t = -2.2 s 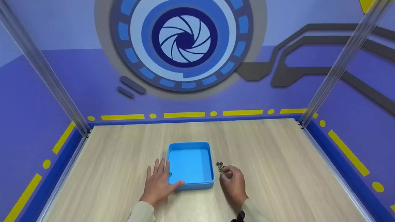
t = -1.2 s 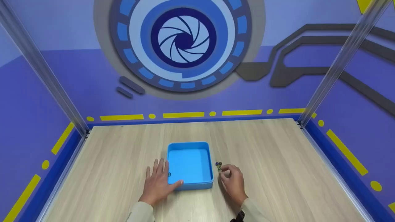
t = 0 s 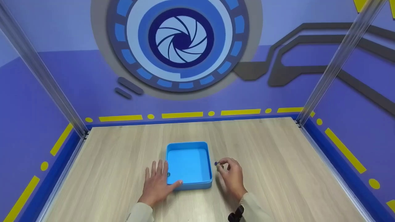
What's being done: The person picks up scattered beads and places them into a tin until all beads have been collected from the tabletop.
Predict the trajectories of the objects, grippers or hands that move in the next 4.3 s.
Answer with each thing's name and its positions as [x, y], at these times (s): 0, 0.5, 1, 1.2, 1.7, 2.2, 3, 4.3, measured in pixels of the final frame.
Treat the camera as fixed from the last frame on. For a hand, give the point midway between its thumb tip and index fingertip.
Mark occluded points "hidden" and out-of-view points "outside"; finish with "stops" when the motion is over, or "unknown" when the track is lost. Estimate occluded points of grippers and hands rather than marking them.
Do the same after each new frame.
small dark glass bead: [218, 164] [215, 162] [213, 161] [212, 161] [211, 162] [210, 162] [208, 162] [201, 161]
right hand: [220, 166] [218, 165] [215, 163] [214, 163] [213, 164] [212, 164] [210, 164] [202, 163]

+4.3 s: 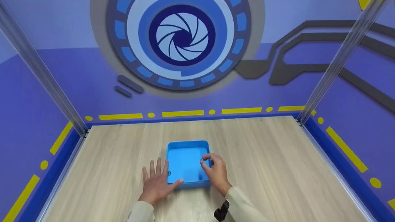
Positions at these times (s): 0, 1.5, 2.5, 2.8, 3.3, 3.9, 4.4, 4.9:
small dark glass bead: [202, 160] [199, 159] [194, 160] [194, 160] [194, 159] [193, 158] stops
right hand: [203, 162] [201, 162] [198, 161] [197, 162] [197, 161] [195, 161] stops

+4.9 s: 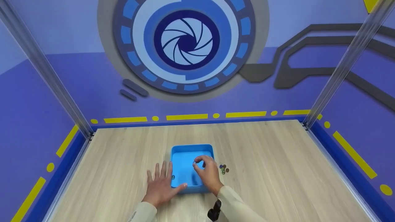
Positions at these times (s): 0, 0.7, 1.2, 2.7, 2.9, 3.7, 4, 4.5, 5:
small dark glass bead: [194, 162] [195, 162] [194, 161] [180, 180] stops
right hand: [196, 164] [196, 164] [196, 164] [194, 165] [195, 164] [199, 163] [200, 163] [203, 163] [205, 162]

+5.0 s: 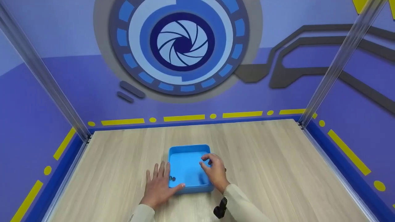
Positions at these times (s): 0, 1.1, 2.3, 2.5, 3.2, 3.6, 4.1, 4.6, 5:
right hand: [203, 163] [208, 162] [213, 162] [214, 162] [217, 163] [218, 164] [220, 165] [221, 167] [221, 169]

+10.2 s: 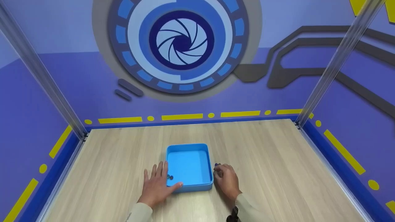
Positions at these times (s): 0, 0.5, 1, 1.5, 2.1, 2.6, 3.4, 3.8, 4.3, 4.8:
small green glass bead: [215, 171] [215, 171] [216, 171] [216, 170] [216, 168] [215, 166] [213, 164] [212, 164] [210, 164] [209, 163]
right hand: [216, 174] [217, 173] [217, 173] [218, 170] [217, 169] [217, 168] [214, 167] [213, 166] [211, 166] [209, 165]

